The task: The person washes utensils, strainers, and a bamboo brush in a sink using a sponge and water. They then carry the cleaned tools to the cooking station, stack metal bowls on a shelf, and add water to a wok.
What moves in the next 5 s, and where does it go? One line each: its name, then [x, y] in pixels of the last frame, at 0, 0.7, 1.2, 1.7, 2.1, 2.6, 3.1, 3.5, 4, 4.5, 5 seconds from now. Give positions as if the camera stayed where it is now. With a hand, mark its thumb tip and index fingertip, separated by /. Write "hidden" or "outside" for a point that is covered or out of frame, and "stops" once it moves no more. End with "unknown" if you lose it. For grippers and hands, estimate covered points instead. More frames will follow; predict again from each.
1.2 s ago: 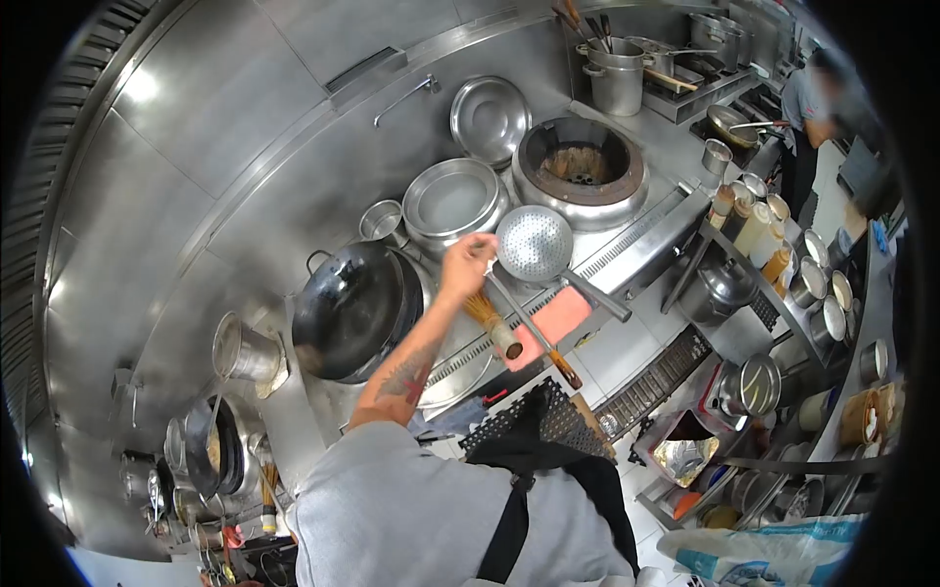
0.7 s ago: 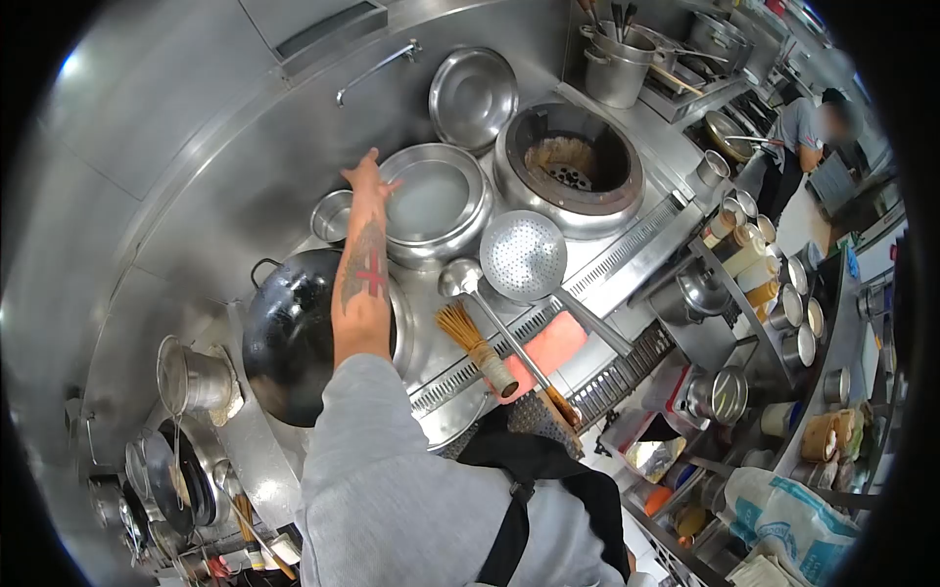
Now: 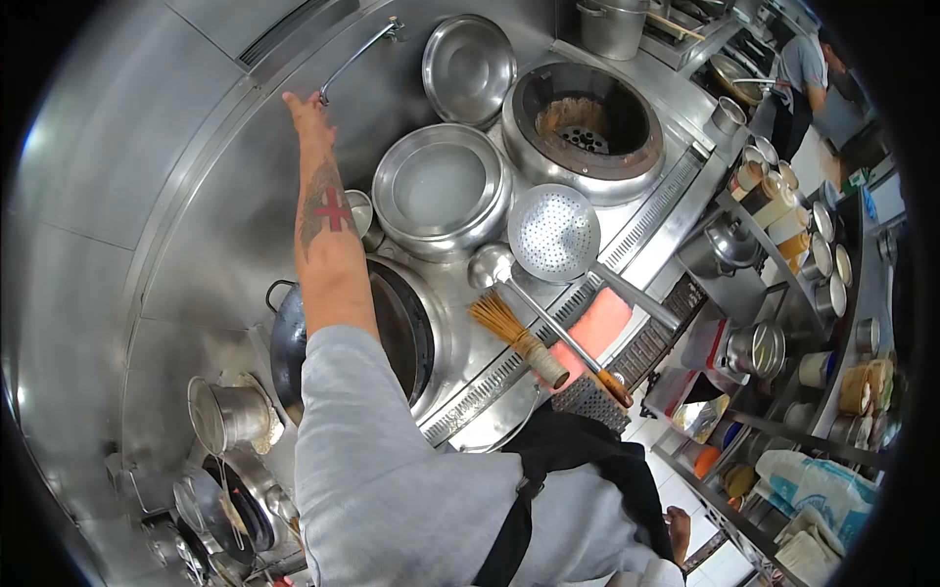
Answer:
left hand: [286, 93]/[320, 95] [643, 238]/[672, 218] [719, 529]/[729, 516] [708, 541]/[719, 527] [729, 465]/[737, 446] [792, 397]/[796, 384] unknown
right hand: [671, 510]/[669, 508] [676, 496]/[678, 494] [606, 566]/[608, 566] [632, 575]/[631, 573] [628, 557]/[624, 556] [742, 493]/[745, 489] unknown

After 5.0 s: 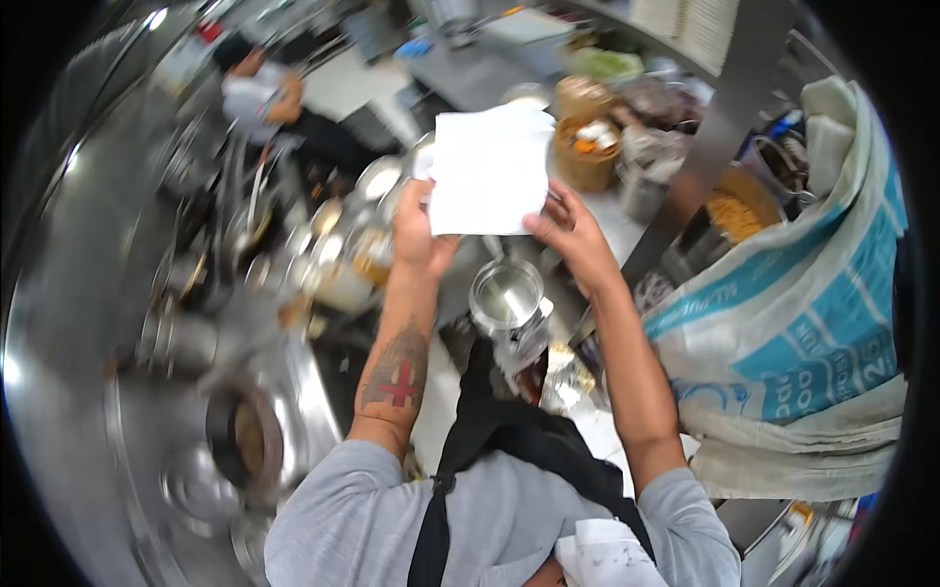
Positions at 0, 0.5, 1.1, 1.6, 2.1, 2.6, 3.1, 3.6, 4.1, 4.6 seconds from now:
white paper towels: [491, 170] [362, 468] [242, 450] [243, 446] [263, 435] [314, 510] hidden hidden hidden hidden
left hand: [427, 183]/[449, 162] [380, 468]/[373, 440] [248, 456]/[252, 451] [252, 427]/[234, 430] [251, 416]/[255, 424] [460, 475]/[460, 470] [711, 473]/[706, 468] [787, 374]/[780, 371] [825, 298]/[818, 295] [778, 247]/[769, 246]
right hand: [526, 220]/[546, 190] [385, 447]/[372, 419] [257, 426]/[262, 417] [269, 415]/[271, 402] [377, 426]/[378, 419] [611, 516]/[612, 502] [745, 503]/[750, 496] [786, 454]/[785, 452] [849, 338]/[847, 338] [838, 227]/[836, 225]

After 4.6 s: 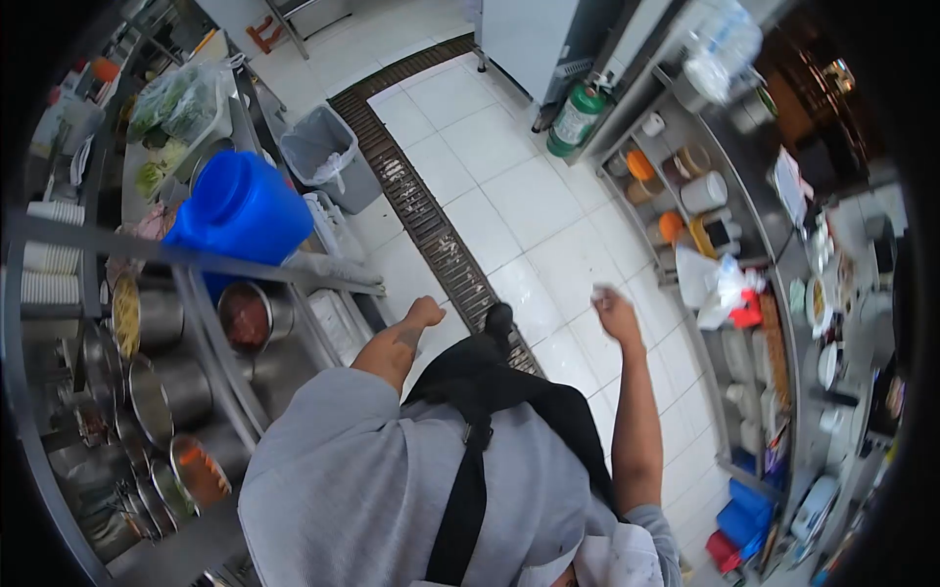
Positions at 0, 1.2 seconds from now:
left hand: [443, 314]/[431, 308] [346, 133]/[348, 139]
right hand: [594, 307]/[600, 295] [423, 15]/[425, 18]

